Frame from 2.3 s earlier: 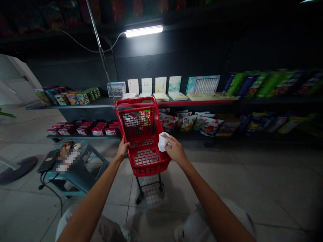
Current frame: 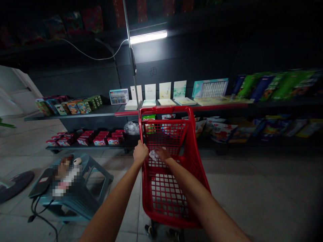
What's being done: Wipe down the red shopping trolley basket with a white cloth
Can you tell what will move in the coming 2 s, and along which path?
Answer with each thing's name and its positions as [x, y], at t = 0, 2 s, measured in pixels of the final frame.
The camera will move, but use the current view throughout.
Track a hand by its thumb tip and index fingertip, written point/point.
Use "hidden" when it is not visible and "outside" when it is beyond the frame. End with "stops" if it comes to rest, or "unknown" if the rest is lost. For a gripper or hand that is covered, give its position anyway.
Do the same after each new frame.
white cloth: [154, 155] [164, 139]
right hand: [158, 153]/[155, 153] [167, 140]/[168, 138]

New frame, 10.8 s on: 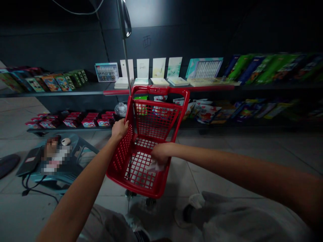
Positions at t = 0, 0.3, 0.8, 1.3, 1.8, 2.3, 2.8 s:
red shopping trolley: [146, 144] [145, 143] [146, 143] [153, 138] [155, 128] [157, 125] [162, 124]
white cloth: [154, 165] [155, 144] [177, 103] [175, 123] [193, 96] [203, 105] [151, 138]
left hand: [128, 121]/[127, 123] [128, 121]/[127, 124] [129, 119]/[129, 121] [138, 114]/[133, 117] [155, 146]/[149, 151] [151, 137]/[146, 144] [150, 132]/[144, 144]
right hand: [159, 167]/[158, 167] [160, 141]/[158, 142] [180, 102]/[176, 101] [179, 122]/[175, 121] [201, 98]/[195, 93] [204, 111]/[204, 103] [151, 145]/[149, 134]

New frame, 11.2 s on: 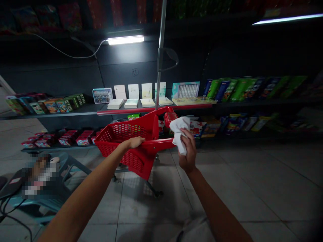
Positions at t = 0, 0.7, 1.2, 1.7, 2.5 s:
red shopping trolley: [135, 141] [131, 142] [127, 142] [125, 143] [135, 143]
white cloth: [180, 132] [160, 141] [153, 141] [152, 140] [172, 136]
left hand: [142, 142]/[142, 146] [123, 143]/[128, 143] [117, 142]/[120, 145] unknown
right hand: [179, 147]/[178, 137] [165, 154]/[159, 149] [160, 152]/[152, 146] [157, 149]/[150, 140] [174, 140]/[171, 130]

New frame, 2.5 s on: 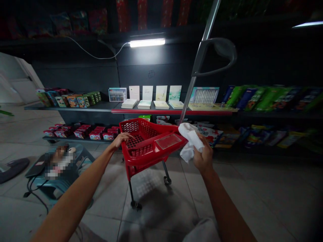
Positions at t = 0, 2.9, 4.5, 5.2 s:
red shopping trolley: [150, 143] [136, 142] [143, 144] [141, 143]
white cloth: [190, 141] hidden [134, 146] [137, 152]
left hand: [126, 141]/[124, 144] [117, 122]/[118, 124] [121, 132]/[112, 139] [121, 132]/[112, 138]

